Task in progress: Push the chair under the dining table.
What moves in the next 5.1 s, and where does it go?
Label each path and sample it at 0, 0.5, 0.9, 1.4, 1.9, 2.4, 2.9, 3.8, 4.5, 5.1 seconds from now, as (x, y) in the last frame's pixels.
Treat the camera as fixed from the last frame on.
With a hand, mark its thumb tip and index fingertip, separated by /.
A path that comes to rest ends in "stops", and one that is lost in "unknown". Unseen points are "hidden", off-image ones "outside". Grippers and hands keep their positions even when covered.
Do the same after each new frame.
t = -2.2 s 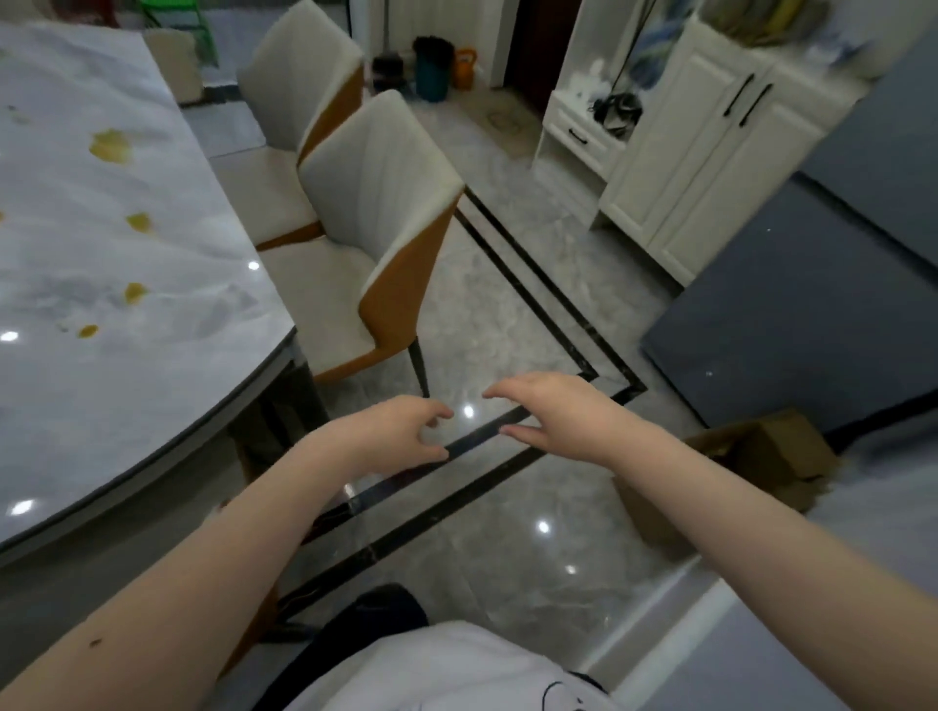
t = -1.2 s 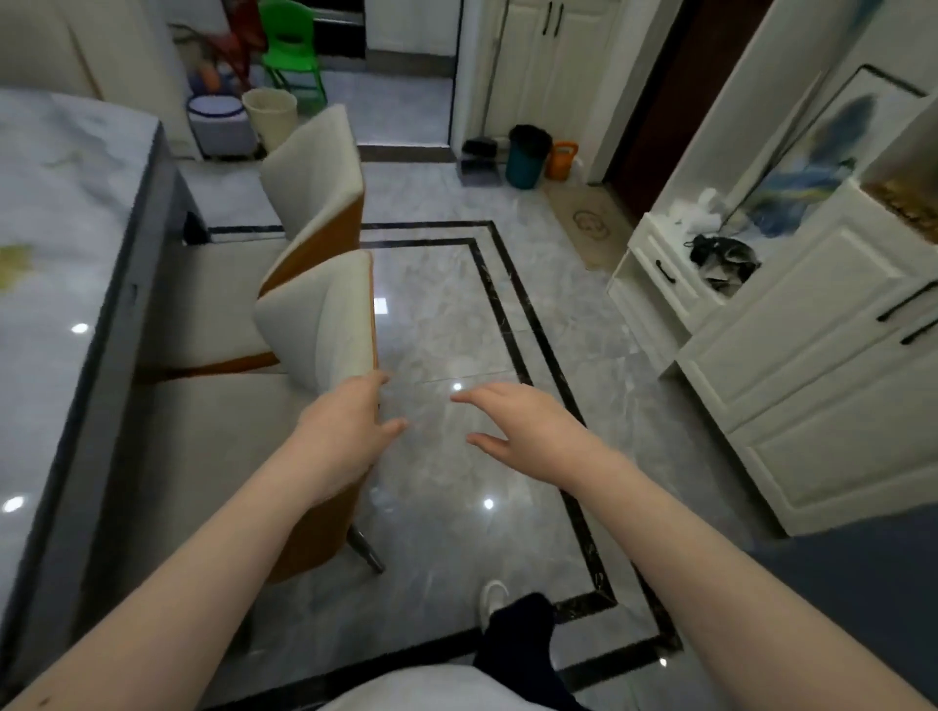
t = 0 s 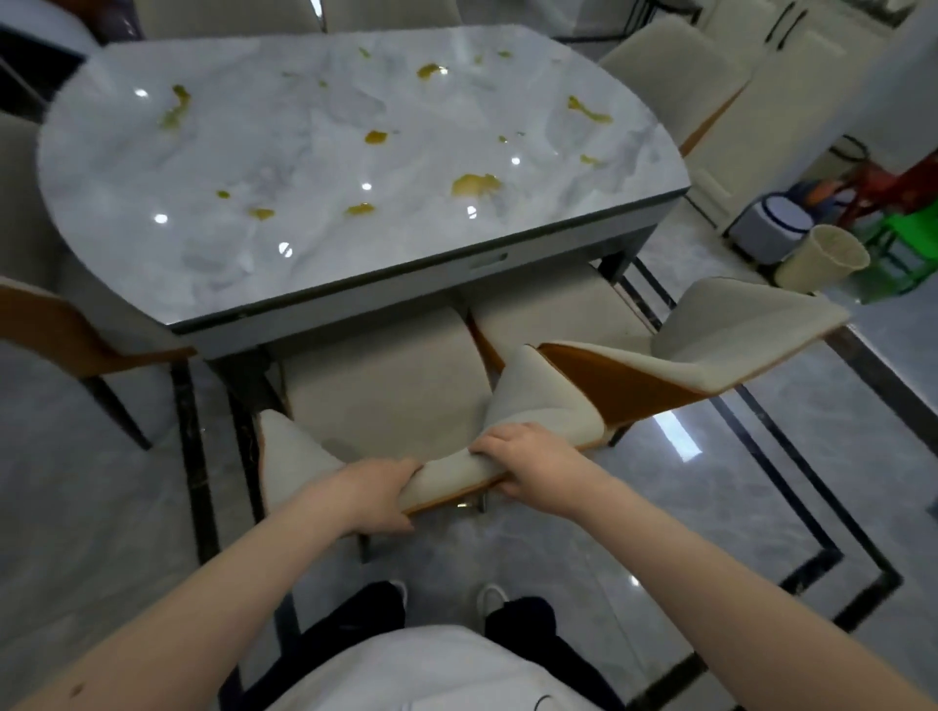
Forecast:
beige and orange dining chair: (410, 432) (408, 429) (405, 424) (418, 423) (418, 420) (422, 420) (423, 418) (423, 418) (403, 438) (403, 438)
beige and orange dining chair: (645, 344) (645, 344) (645, 344) (645, 344) (645, 344) (645, 344) (645, 344) (645, 344) (627, 340) (603, 348)
left hand: (420, 521)/(429, 456) (416, 507)/(402, 478) (421, 504)/(404, 476) (451, 495)/(427, 467) (422, 507)/(412, 471) (420, 498)/(412, 472) (420, 498)/(410, 473) (425, 506)/(416, 471) (650, 423)/(642, 387) (753, 377)/(736, 349)
right hand: (488, 478)/(466, 439) (536, 463)/(503, 427) (539, 454)/(507, 427) (558, 441)/(524, 415) (538, 456)/(522, 423) (538, 448)/(521, 422) (540, 449)/(520, 421) (543, 454)/(524, 420) (702, 414)/(686, 369) (800, 359)/(783, 328)

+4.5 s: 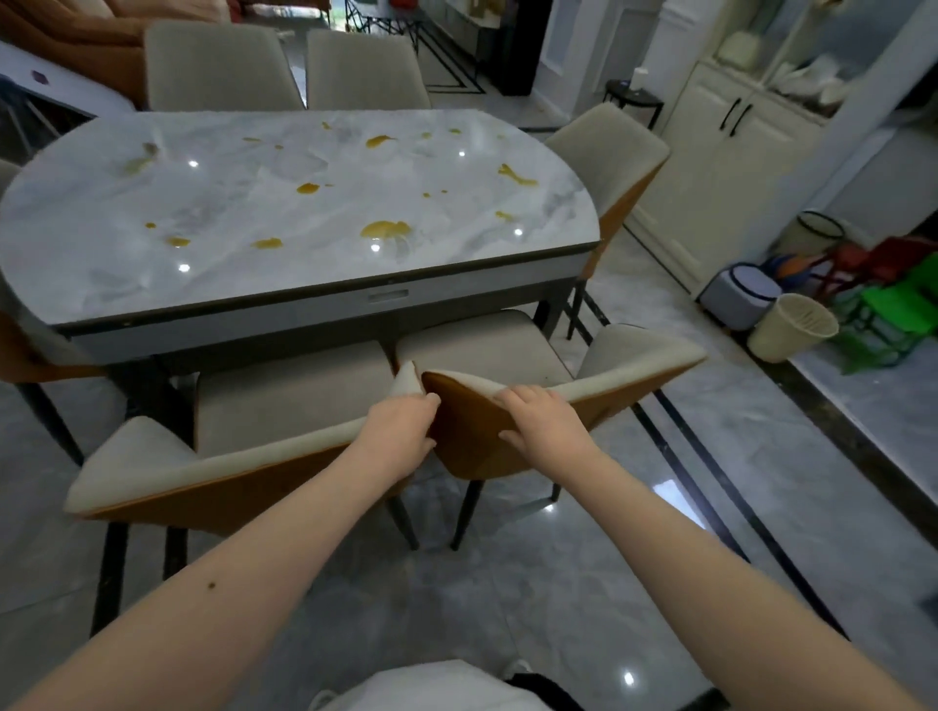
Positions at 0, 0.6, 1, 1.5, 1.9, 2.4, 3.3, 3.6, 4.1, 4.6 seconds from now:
beige and orange dining chair: (535, 381) (566, 375) (570, 373) (587, 369) (588, 361) (575, 352) (578, 354) stops
left hand: (439, 432)/(442, 398) (583, 404)/(573, 377) (579, 411)/(564, 388) (568, 398)/(565, 390) (568, 384)/(566, 378) (555, 381)/(551, 367) stops
right hand: (497, 428)/(489, 384) (635, 390)/(622, 360) (636, 386)/(620, 364) (651, 387)/(633, 365) (646, 376)/(627, 360) (636, 364)/(615, 350) (632, 368)/(616, 353) stops

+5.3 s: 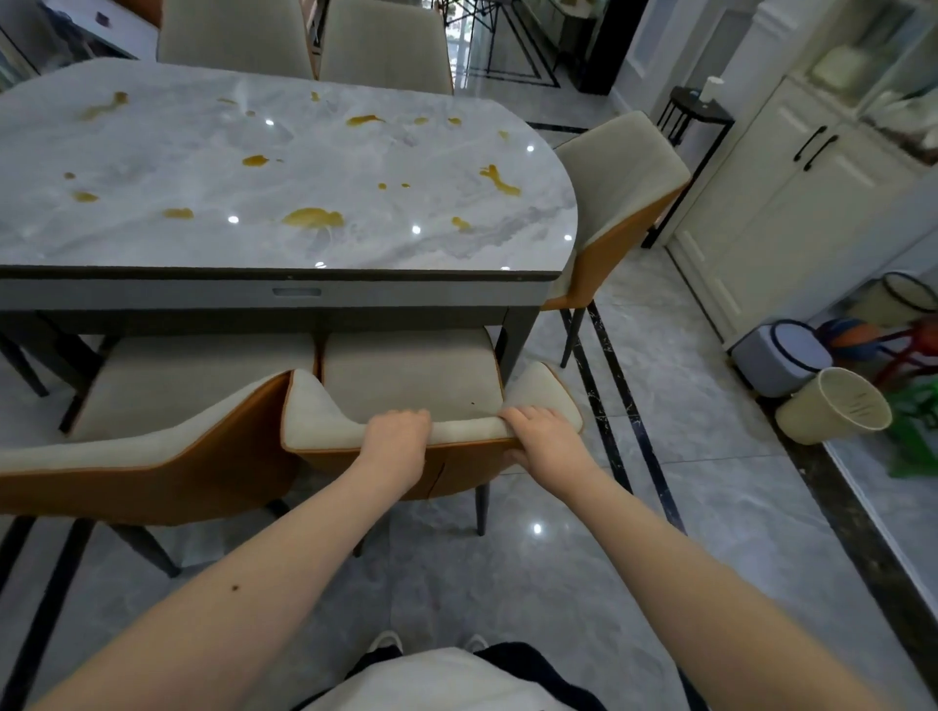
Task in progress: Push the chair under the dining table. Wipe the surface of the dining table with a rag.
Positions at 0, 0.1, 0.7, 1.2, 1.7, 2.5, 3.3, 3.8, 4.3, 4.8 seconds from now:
beige and orange dining chair: (425, 410) (422, 410) (389, 391) stops
left hand: (418, 447)/(422, 423) (439, 445)/(438, 421) (699, 503)/(697, 477) outside outside unknown
right hand: (504, 446)/(496, 412) (509, 445)/(501, 411) (743, 540)/(743, 500) outside outside unknown

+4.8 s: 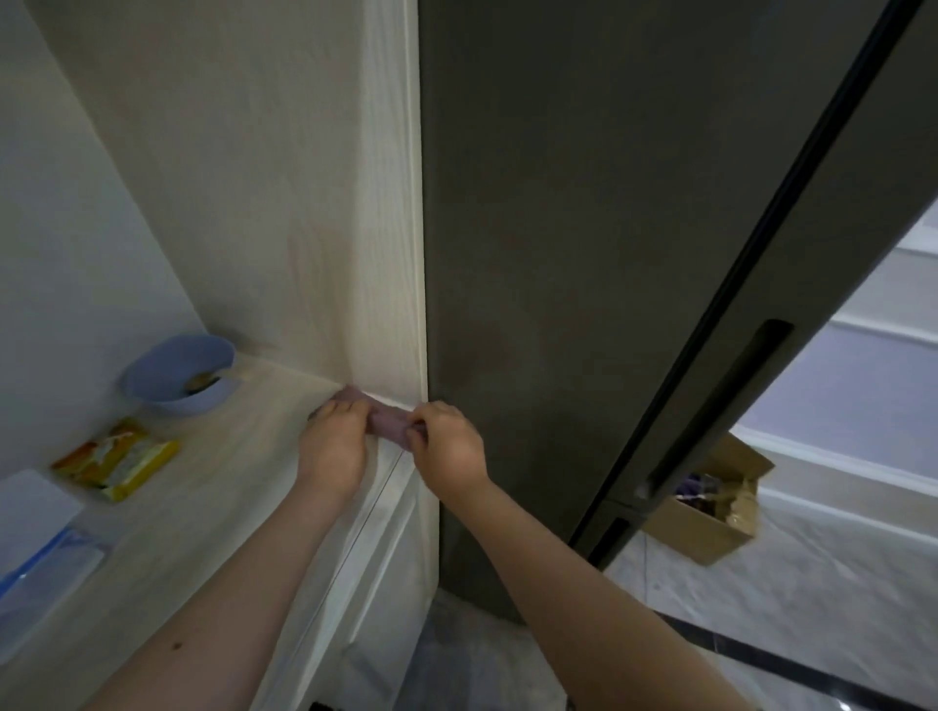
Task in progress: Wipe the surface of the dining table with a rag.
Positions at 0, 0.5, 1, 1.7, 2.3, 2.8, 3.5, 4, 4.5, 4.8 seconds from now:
mauve rag: (385, 419) (651, 479) outside outside outside outside outside outside outside outside
left hand: (358, 430)/(371, 421) (619, 451)/(634, 451) outside outside outside outside outside outside outside outside
right hand: (414, 428)/(408, 424) (698, 477)/(692, 464) outside outside outside outside outside outside outside outside

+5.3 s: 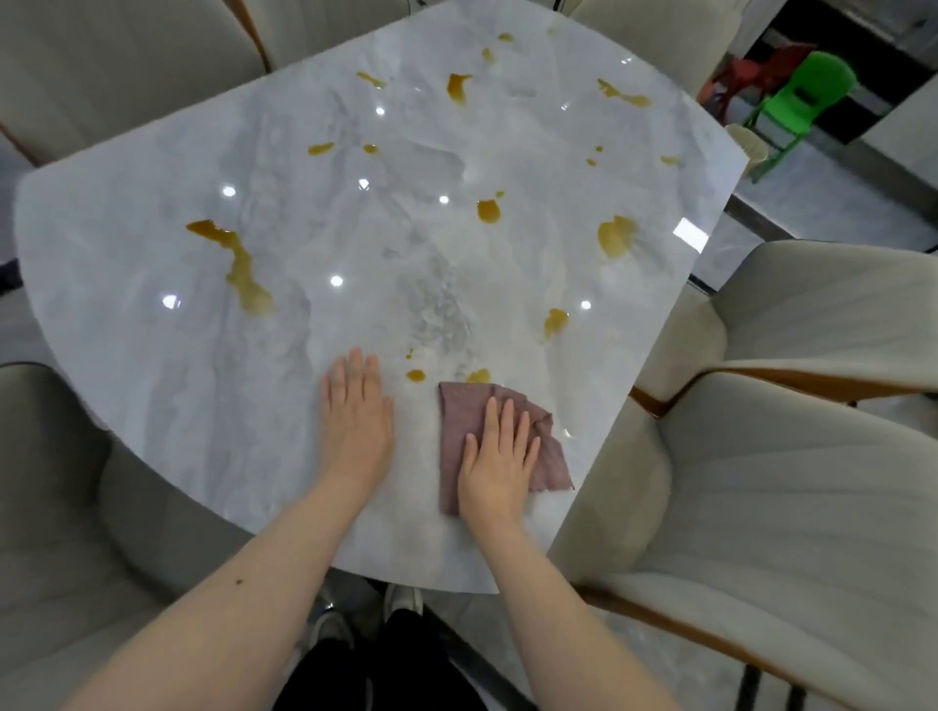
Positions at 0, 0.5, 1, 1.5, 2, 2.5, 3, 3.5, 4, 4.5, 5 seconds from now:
mauve rag: (495, 444) (450, 360) (454, 356) (519, 447) (538, 493) (470, 510) (393, 427) (346, 359) (276, 329) (263, 313) (249, 315)
left hand: (384, 398)/(367, 373) (348, 384)/(323, 354) (349, 380)/(325, 353) (378, 403)/(357, 373) (410, 462)/(393, 425) (376, 462)/(365, 428) (252, 430)/(224, 391) (197, 327)/(155, 294) (196, 326)/(154, 293) (154, 321)/(141, 300) (124, 289)/(111, 262)
right hand: (474, 432)/(493, 402) (415, 356)/(428, 323) (422, 352)/(431, 321) (494, 445)/(496, 405) (521, 493)/(524, 447) (441, 517)/(434, 467) (333, 421)/(359, 376) (291, 354)/(312, 313) (228, 340)/(231, 297) (218, 326)/(214, 285) (206, 335)/(197, 295)

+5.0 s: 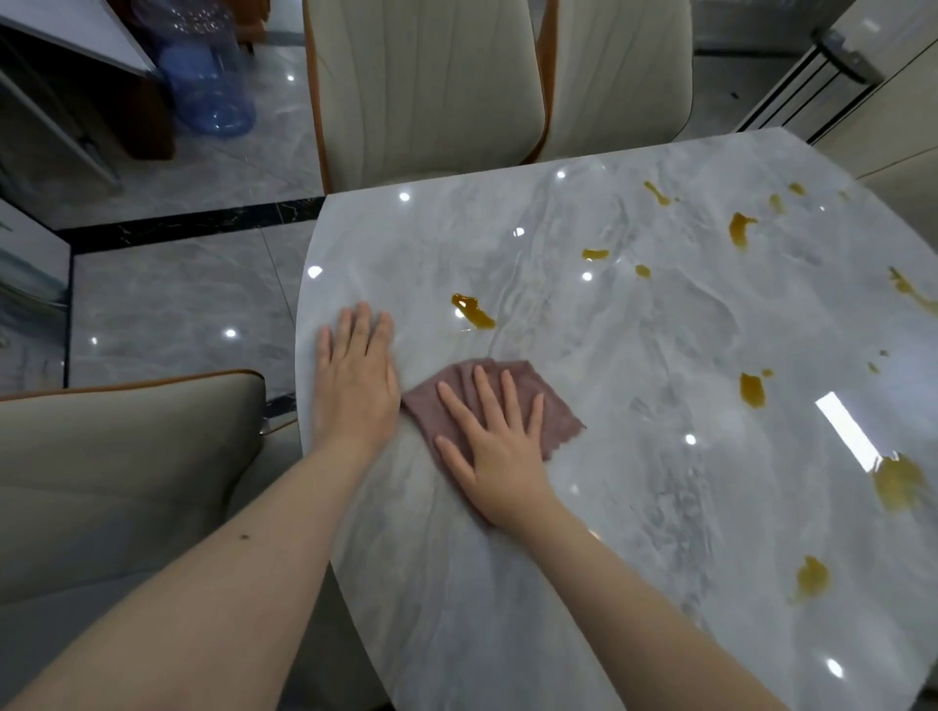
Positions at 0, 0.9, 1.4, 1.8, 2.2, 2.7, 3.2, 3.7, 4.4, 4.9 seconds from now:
mauve rag: (490, 430) (484, 308) (488, 320) (495, 386) (408, 306) (435, 303) (507, 356) (516, 402) (561, 607) outside
left hand: (382, 349)/(379, 313) (377, 348)/(361, 316) (369, 347)/(348, 308) (341, 354)/(328, 319) (319, 361)/(289, 320) (313, 361)/(287, 315) (319, 387)/(290, 349) (319, 423)/(290, 390) (353, 516)/(326, 476) outside/(696, 619)
right hand: (440, 435)/(444, 381) (443, 302)/(451, 265) (446, 311)/(448, 277) (455, 386)/(451, 342) (364, 307)/(361, 268) (386, 298)/(391, 262) (460, 347)/(469, 310) (468, 391)/(478, 350) (570, 579)/(547, 544) outside/(845, 696)

